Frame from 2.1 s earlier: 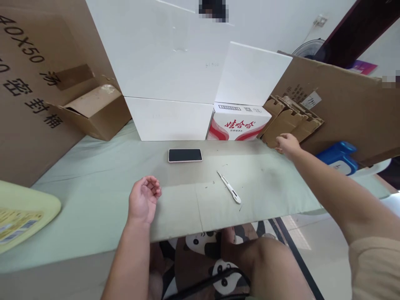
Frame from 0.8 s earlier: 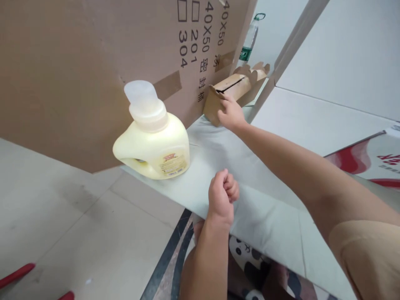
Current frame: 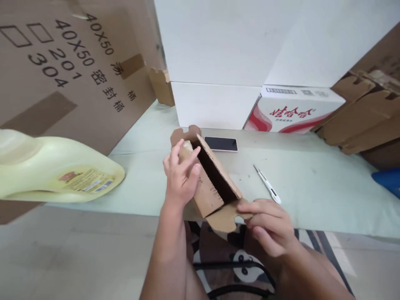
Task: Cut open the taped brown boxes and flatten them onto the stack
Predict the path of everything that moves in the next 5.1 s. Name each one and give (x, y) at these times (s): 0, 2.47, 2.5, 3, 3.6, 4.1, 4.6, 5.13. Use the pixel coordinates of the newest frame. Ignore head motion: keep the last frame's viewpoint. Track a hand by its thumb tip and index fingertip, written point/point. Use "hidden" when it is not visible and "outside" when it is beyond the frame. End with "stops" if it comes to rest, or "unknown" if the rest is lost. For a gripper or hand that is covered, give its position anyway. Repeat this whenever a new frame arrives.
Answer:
larger brown taped cardboard box: (209, 182) (236, 169) (235, 170) (243, 196) (229, 181) (215, 157) stops
white utility knife: (267, 184) (267, 184) (267, 184) (267, 184) (267, 184) (259, 181) (271, 184) (258, 188)
left hand: (198, 163)/(201, 153) (192, 172)/(198, 169) (191, 173)/(197, 170) (196, 180)/(210, 183) (203, 176)/(210, 176) (191, 166)/(198, 161) (193, 170)/(200, 162) (193, 169)/(197, 159)
right hand: (253, 225)/(246, 231) (273, 221)/(267, 189) (275, 221)/(270, 188) (284, 193)/(282, 174) (273, 183)/(271, 166) (262, 189)/(256, 182) (265, 192)/(263, 192) (265, 195)/(251, 185)

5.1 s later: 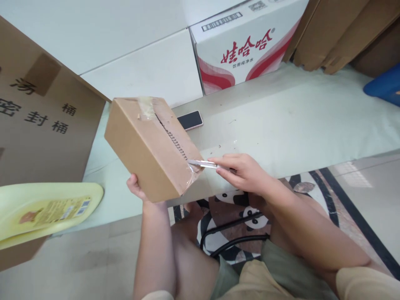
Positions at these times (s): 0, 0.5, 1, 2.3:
larger brown taped cardboard box: (152, 148) (164, 151) (166, 151) hidden
white utility knife: (208, 165) (212, 171) (215, 170) (233, 149)
left hand: (130, 173)/(140, 158) (136, 168)/(147, 157) (139, 166)/(148, 156) unknown
right hand: (217, 169)/(204, 164) (221, 174)/(207, 172) (220, 173)/(209, 170) (213, 174)/(204, 148)

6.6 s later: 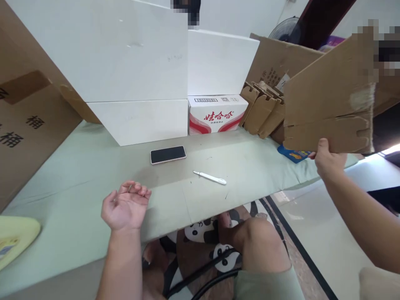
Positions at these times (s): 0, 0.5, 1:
larger brown taped cardboard box: (331, 98) (299, 103) (304, 100)
right hand: (317, 142)/(320, 145) (295, 137)/(294, 145) (297, 127)/(303, 129)

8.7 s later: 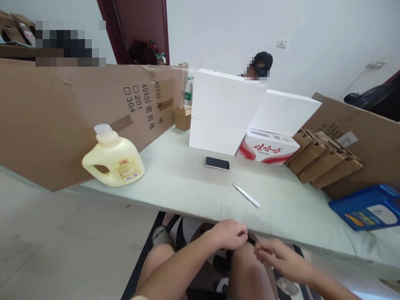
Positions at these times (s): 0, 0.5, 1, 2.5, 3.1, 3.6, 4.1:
smaller brown taped cardboard box: (183, 118) (183, 118) hidden (245, 194) (239, 190) (236, 190) (231, 189)
left hand: (249, 246)/(241, 244) (193, 165)/(191, 173) (182, 165)/(182, 174) (226, 168)/(214, 157) (217, 164)/(213, 174) (223, 170)/(217, 163) (215, 169)/(217, 169)
right hand: (255, 250)/(261, 262) (174, 126)/(172, 126) unknown

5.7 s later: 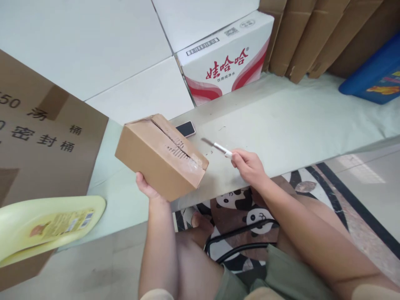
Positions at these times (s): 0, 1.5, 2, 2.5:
smaller brown taped cardboard box: (161, 157) hidden (196, 149) (191, 150)
right hand: (232, 153)/(228, 163) (224, 170)/(217, 153) (220, 184)/(210, 162) (218, 179)/(216, 155)

